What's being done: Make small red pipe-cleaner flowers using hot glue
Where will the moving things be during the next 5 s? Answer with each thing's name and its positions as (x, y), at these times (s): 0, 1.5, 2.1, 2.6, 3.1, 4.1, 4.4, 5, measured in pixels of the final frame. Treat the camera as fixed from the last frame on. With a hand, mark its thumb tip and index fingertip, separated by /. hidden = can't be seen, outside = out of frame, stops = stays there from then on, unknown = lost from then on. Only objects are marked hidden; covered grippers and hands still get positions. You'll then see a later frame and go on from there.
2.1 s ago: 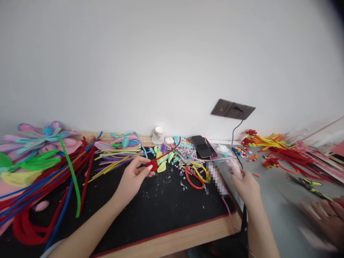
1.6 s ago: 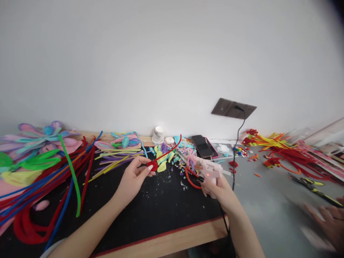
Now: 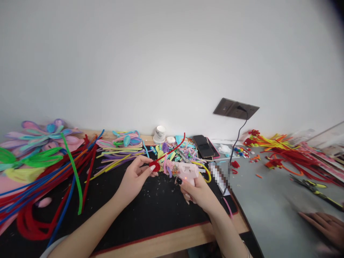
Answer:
right hand: (179, 181)/(177, 173) (179, 182)/(177, 175) (178, 183)/(178, 181) stops

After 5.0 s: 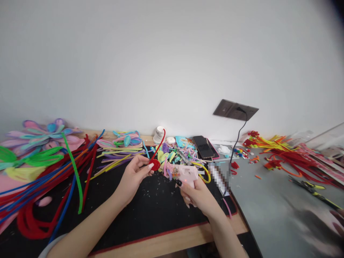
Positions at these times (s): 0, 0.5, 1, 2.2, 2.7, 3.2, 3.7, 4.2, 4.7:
red coiled pipe-cleaner flower: (155, 165) (156, 166) (158, 169) (155, 165) (155, 165) (155, 165) (156, 166) (156, 166) (161, 173)
pink hot glue gun: (184, 173) (186, 173) (186, 173) (185, 174) (182, 176) (187, 174) (209, 163) (226, 168) (228, 172)
left hand: (153, 165)/(148, 163) (154, 166)/(149, 165) (157, 168)/(151, 167) (153, 165)/(148, 164) (154, 165)/(148, 164) (154, 165)/(148, 164) (155, 166)/(149, 165) (155, 166)/(149, 165) (160, 172)/(153, 171)
right hand: (179, 182)/(180, 182) (180, 180)/(182, 180) (180, 181)/(182, 181) (179, 184)/(179, 181) (177, 187)/(176, 182) (180, 182)/(181, 180) (203, 171)/(200, 167) (227, 174)/(227, 173) (231, 168)/(231, 165)

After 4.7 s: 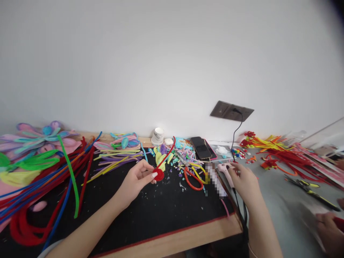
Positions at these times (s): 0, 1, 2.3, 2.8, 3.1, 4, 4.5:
red coiled pipe-cleaner flower: (159, 174) (157, 170) (153, 166) (152, 165) (152, 165) (152, 164) (154, 167)
left hand: (158, 174)/(151, 173) (155, 169)/(153, 164) (153, 166)/(150, 162) (152, 165)/(148, 161) (152, 166)/(148, 162) (152, 166)/(147, 161) (154, 168)/(150, 161)
right hand: (228, 169)/(228, 165) (170, 168)/(163, 168) (166, 169)/(158, 167) (166, 170)/(160, 170) (164, 171)/(159, 173) (162, 172)/(156, 171) (163, 171)/(157, 170)

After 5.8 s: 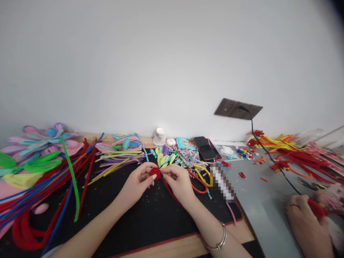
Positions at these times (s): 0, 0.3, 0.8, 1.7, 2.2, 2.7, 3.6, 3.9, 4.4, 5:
right hand: (164, 175)/(159, 174) (165, 174)/(160, 172) (172, 168)/(168, 168) (200, 154)/(202, 144) (205, 157)/(211, 145) (202, 156)/(209, 146) (203, 155)/(211, 145) (204, 154)/(211, 144) (173, 171)/(165, 164) (168, 175)/(160, 171)

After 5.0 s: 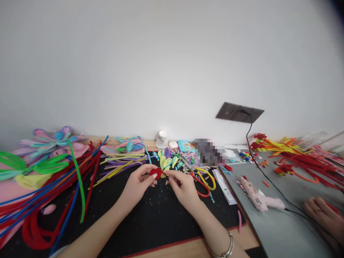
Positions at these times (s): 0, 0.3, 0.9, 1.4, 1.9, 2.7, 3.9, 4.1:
red coiled pipe-cleaner flower: (156, 173) (156, 173) (157, 173) (157, 173) (157, 174) (167, 196) (160, 176) (160, 177)
pink hot glue gun: (258, 198) (258, 198) (258, 198) (258, 198) (258, 198) (258, 198) (255, 195) (257, 188)
left hand: (158, 174)/(158, 169) (158, 174)/(158, 169) (158, 174)/(157, 169) (159, 174)/(157, 169) (159, 175)/(158, 170) (168, 194)/(169, 191) (160, 176)/(160, 171) (160, 176)/(160, 172)
right hand: (171, 177)/(163, 174) (170, 178)/(162, 174) (203, 157)/(208, 145) (207, 157)/(214, 146) (203, 169)/(199, 162) (193, 173)/(188, 174) (270, 205)/(257, 190) (261, 198)/(255, 184)

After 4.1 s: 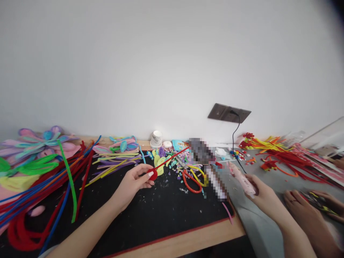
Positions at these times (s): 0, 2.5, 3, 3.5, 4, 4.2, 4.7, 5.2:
red coiled pipe-cleaner flower: (153, 174) (154, 177) (152, 175) (148, 169) stops
pink hot glue gun: (243, 182) (180, 179) (181, 183) (203, 166) (182, 192) (180, 199) (182, 201) (182, 201)
left hand: (154, 173)/(153, 170) (155, 175)/(154, 172) (154, 173)/(153, 170) (148, 168)/(147, 165) stops
right hand: (247, 191)/(242, 179) (181, 188)/(176, 188) (181, 193)/(172, 184) (199, 173)/(193, 162) (187, 201)/(185, 188) (185, 212)/(183, 195) (201, 161)/(202, 148) (201, 155)/(204, 145)

